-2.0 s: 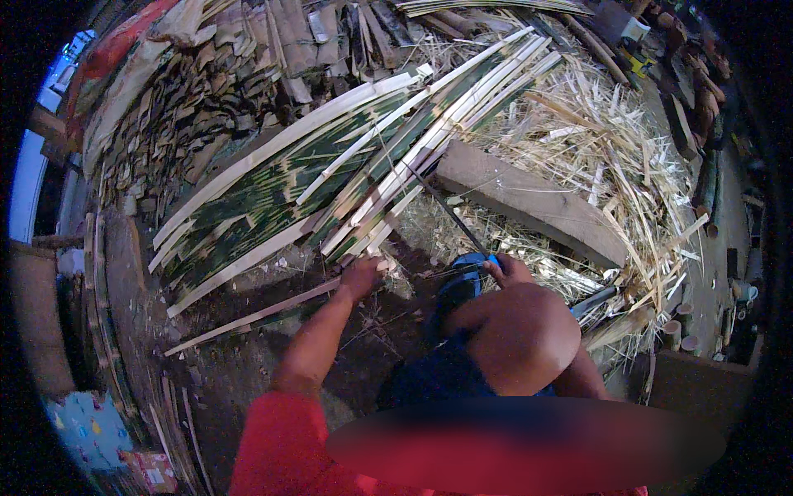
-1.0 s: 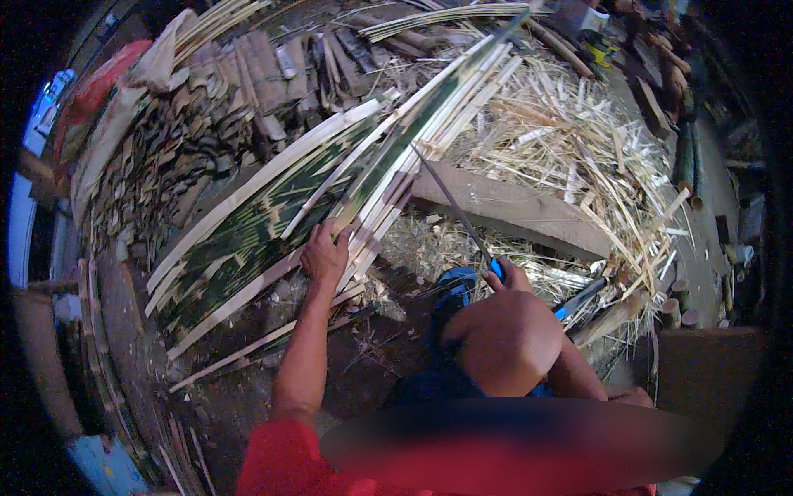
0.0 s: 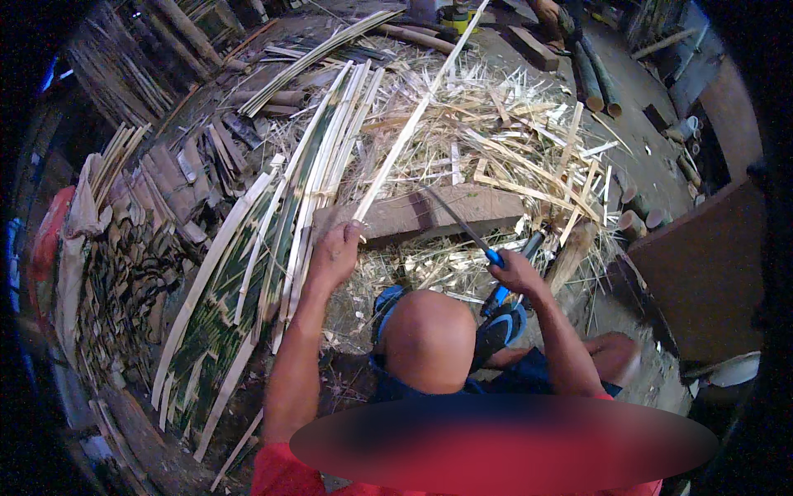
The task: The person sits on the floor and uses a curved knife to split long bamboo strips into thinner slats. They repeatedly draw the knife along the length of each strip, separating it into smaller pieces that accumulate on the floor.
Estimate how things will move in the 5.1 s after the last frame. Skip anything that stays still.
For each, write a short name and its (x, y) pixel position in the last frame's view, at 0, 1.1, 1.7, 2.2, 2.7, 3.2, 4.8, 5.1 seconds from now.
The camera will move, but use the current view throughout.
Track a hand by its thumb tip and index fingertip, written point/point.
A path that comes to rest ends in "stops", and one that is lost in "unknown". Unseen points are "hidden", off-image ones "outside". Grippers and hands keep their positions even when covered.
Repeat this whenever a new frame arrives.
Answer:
long knife with blue handle: (465, 227) (411, 234) (396, 247) (440, 196) (390, 267) (439, 196) (406, 263) (374, 274)
green-backed bamboo strip: (415, 118) (457, 177) (447, 175) (443, 194) (437, 198) (430, 212) (417, 235) (418, 225)
left hand: (353, 225)/(353, 235) (400, 298)/(399, 297) (385, 302)/(385, 309) (390, 282)/(401, 290) (382, 303)/(386, 315) (361, 330)/(363, 338) (370, 309)/(369, 311) (352, 315)/(352, 312)
right hand: (493, 266)/(499, 261) (449, 271)/(463, 263) (445, 260)/(455, 250) (465, 238)/(479, 237) (449, 264)/(459, 257) (471, 227)/(485, 225) (457, 257)/(468, 250) (451, 266)/(455, 261)

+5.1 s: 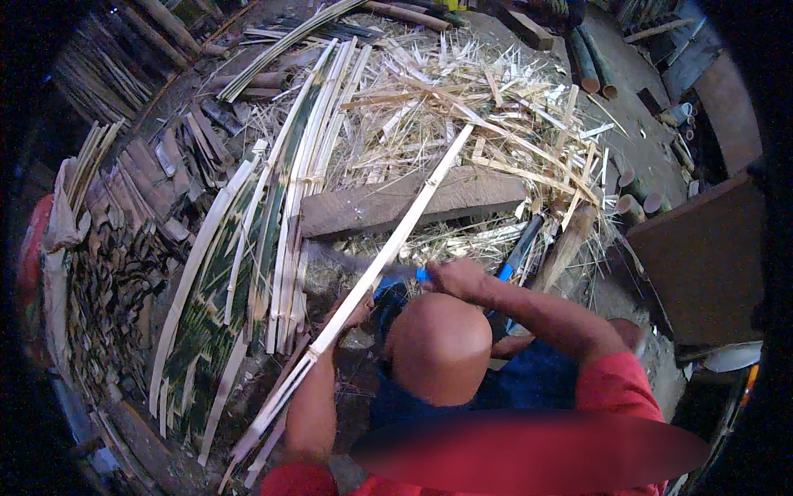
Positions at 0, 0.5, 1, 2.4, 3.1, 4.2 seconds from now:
long knife with blue handle: (369, 265) (436, 227) (478, 186) (373, 196) (438, 211) (395, 265)
green-backed bamboo strip: (415, 211) (396, 225) (405, 214) (405, 214) (405, 214) (407, 205)
pale split-off bamboo slat: hidden hidden (373, 267) (349, 217) (376, 126) (374, 131)
left hand: (348, 309)/(348, 305) (327, 317)/(334, 318) (341, 296)/(334, 285) (346, 234)/(338, 232) (372, 195)/(369, 175) (368, 293)/(364, 290)
right hand: (452, 254)/(455, 248) (489, 238)/(496, 235) (485, 228)/(493, 236) (410, 244)/(418, 240) (460, 272)/(468, 271) (462, 261)/(473, 252)

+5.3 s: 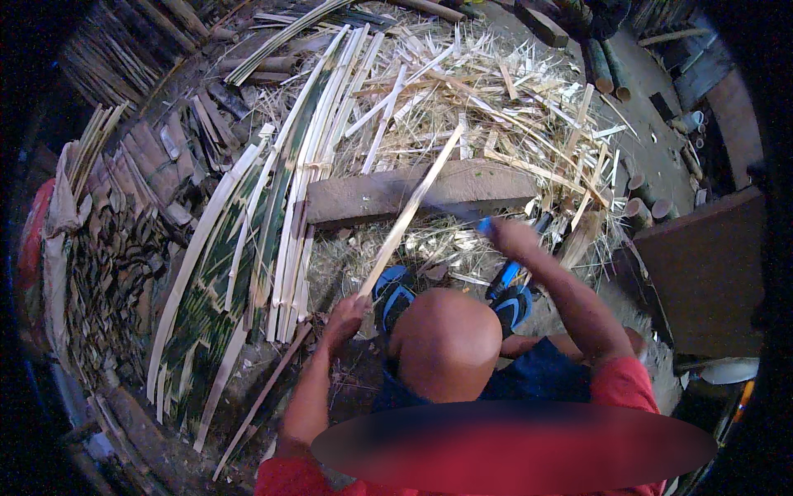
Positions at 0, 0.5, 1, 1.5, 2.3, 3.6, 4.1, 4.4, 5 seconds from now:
long knife with blue handle: (440, 206) (453, 204) (392, 265) (413, 245) (408, 237) (450, 196) (447, 230) (471, 247) (412, 241)
green-backed bamboo strip: (410, 210) (403, 222) (421, 202) (418, 209) (417, 205) (361, 266) (208, 240) (334, 115) (421, 153)
left hand: (365, 297)/(366, 300) (353, 311)/(351, 302) (376, 286)/(367, 281) (363, 300)/(356, 298) (372, 285)/(369, 288) (381, 272)/(380, 266) (335, 221)/(301, 215) (351, 247)/(355, 249) (378, 276)/(371, 274)
right hand: (491, 227)/(503, 224) (495, 235)/(503, 230) (455, 278)/(466, 266) (483, 259)/(488, 250) (470, 261)/(482, 252) (479, 239)/(493, 235) (475, 268)/(491, 263) (472, 274)/(485, 271) (464, 277)/(476, 265)

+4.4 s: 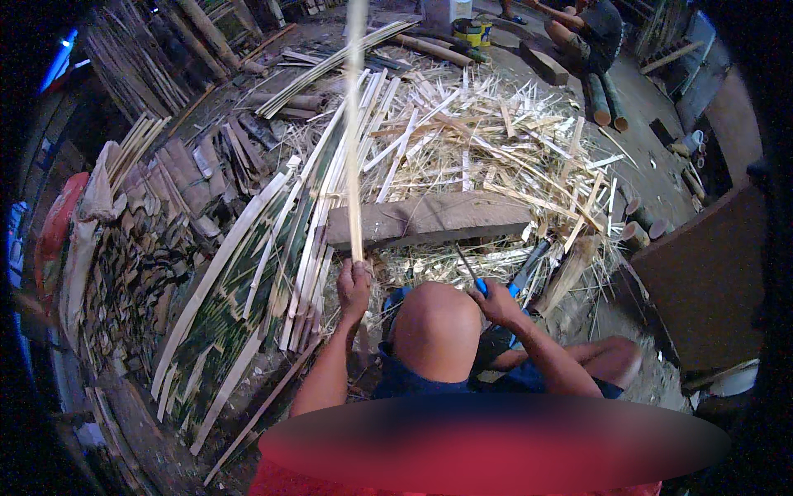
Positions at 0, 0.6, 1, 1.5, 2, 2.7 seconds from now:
long knife with blue handle: (470, 267) (418, 261) (390, 291) (399, 259) (456, 207) (392, 283)
green-backed bamboo strip: (354, 149) (428, 185) (427, 190) (429, 200) (431, 205) (436, 201)
left hand: (364, 261)/(367, 265) (387, 292)/(381, 292) (376, 305)/(375, 308) (370, 311)/(365, 310) (361, 320)/(356, 319) (374, 306)/(367, 302)
right hand: (470, 290)/(483, 290) (463, 293)/(474, 283) (454, 284)/(459, 274) (447, 286)/(458, 276) (477, 238)/(487, 232) (455, 289)/(459, 278)

